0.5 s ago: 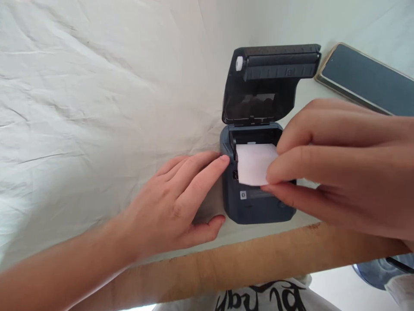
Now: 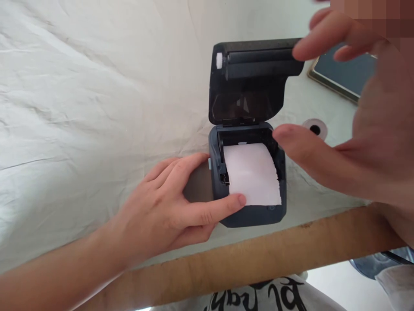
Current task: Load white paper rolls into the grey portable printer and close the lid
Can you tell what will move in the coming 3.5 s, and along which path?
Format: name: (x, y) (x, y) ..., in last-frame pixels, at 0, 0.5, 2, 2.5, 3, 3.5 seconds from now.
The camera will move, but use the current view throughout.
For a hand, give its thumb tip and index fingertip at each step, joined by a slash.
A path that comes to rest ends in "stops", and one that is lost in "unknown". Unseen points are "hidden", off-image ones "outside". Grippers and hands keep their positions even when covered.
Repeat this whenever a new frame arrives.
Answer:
white paper roll: (251, 171) (253, 192) (257, 194) stops
grey portable printer with hinged lid: (248, 159) (247, 170) (249, 172) (250, 174) (249, 174) (252, 171)
left hand: (205, 205)/(238, 197) (204, 203)/(237, 196) (210, 207)/(222, 155) (208, 205)/(227, 157) (211, 210)/(220, 154) (215, 215)/(219, 154)

